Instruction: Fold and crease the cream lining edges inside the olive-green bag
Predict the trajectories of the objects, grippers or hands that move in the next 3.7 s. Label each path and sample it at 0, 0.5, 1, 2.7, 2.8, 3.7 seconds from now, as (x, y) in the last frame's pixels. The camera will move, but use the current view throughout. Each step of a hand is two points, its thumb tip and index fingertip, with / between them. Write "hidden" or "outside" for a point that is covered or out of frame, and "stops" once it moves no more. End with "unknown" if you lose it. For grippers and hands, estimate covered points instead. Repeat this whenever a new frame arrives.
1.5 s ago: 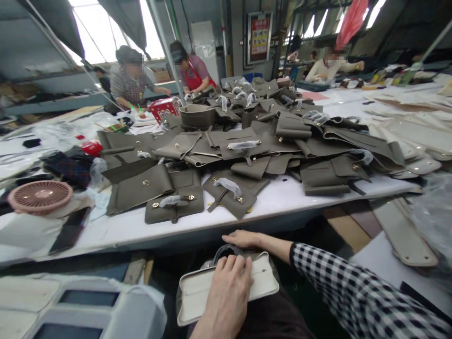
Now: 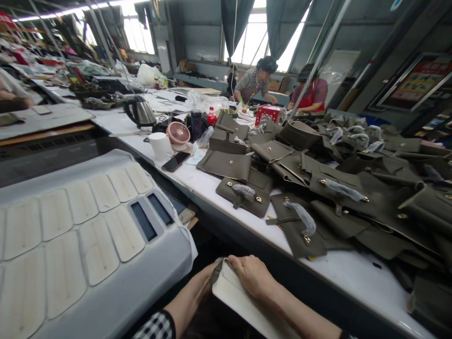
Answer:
olive-green bag with cream lining: (244, 307) (260, 315) (264, 313) (268, 317) (268, 318) (265, 311)
left hand: (239, 263)/(237, 266) (244, 267)/(241, 265) (246, 275)/(240, 273) outside outside outside
right hand: (230, 256)/(229, 274) (263, 287)/(251, 272) (269, 292)/(265, 297) unknown

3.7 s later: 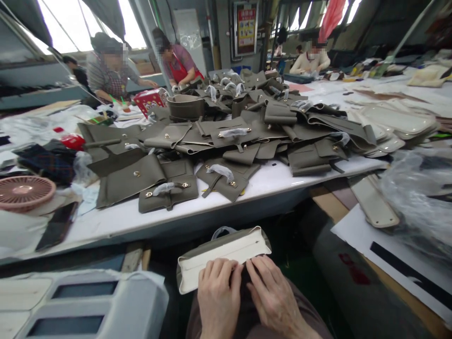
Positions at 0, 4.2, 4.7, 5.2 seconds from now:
olive-green bag with cream lining: (223, 259) hidden (247, 243) (242, 246)
right hand: (254, 284)/(247, 264) (242, 195)/(243, 191) (223, 196)/(228, 191) (231, 194)/(233, 192)

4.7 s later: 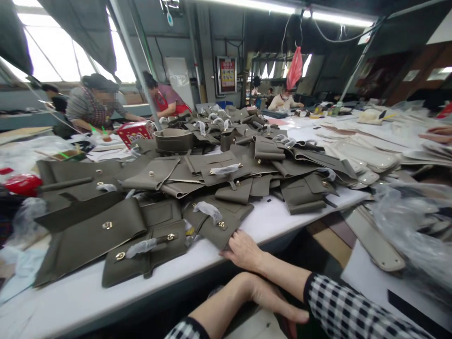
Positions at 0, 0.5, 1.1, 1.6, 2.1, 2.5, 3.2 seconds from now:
olive-green bag with cream lining: (256, 326) (251, 337) outside outside outside outside outside
yellow notched scraper tool: hidden hidden (291, 296) (303, 317) outside outside outside
left hand: (303, 328)/outside (305, 326)/(290, 336) (306, 310)/(294, 337) (306, 313)/(296, 335) outside/(298, 336) outside/(300, 331) outside/(294, 309)
right hand: (219, 252)/(224, 241) (228, 246)/(229, 241) (275, 306)/(251, 328) unknown

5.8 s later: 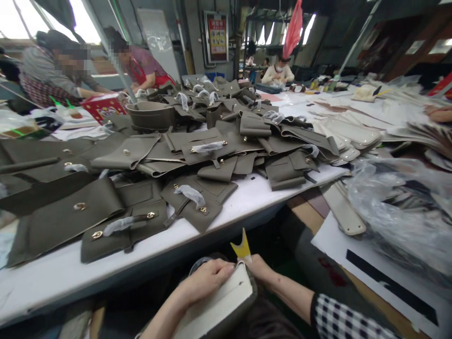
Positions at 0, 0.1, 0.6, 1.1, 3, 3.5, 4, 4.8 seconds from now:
olive-green bag with cream lining: (219, 305) (219, 306) (210, 312) (212, 307) hidden (188, 322) (191, 319) (196, 315)
yellow notched scraper tool: hidden (264, 253) (254, 255) (251, 255) (138, 318) (136, 316) (140, 316) (151, 318)
left hand: (236, 268)/(237, 283) (236, 267)/(233, 286) (234, 266)/(229, 244) (233, 265)/(238, 248) unknown

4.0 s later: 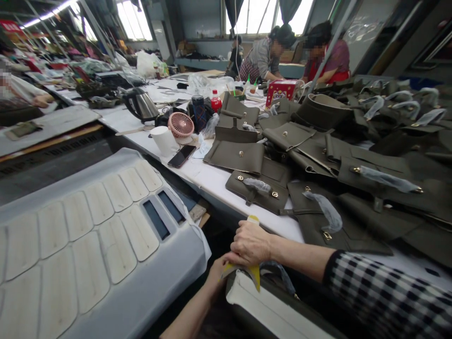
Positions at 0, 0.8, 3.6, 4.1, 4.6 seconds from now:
olive-green bag with cream lining: (276, 313) (289, 322) (294, 328) (294, 328) (297, 331)
yellow notched scraper tool: (247, 259) (253, 270) (231, 328) stops
right hand: (224, 260)/(239, 255) (231, 259)/(246, 261) (230, 313)/(212, 311) (231, 311)/(211, 308) (235, 306)/(209, 317)

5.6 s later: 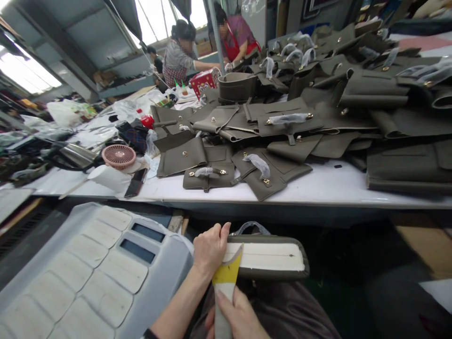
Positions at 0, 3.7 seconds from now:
olive-green bag with cream lining: (261, 258) (251, 243)
yellow notched scraper tool: (226, 284) (324, 185)
right hand: (218, 287)/(213, 296) (300, 262)/(299, 274)

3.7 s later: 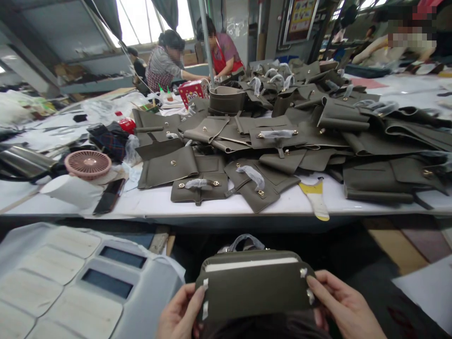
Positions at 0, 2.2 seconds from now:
olive-green bag with cream lining: (251, 260) (249, 248)
olive-green base panel with studs: (254, 291) (254, 274)
right hand: (306, 277)/(303, 290) (298, 262)/(309, 283)

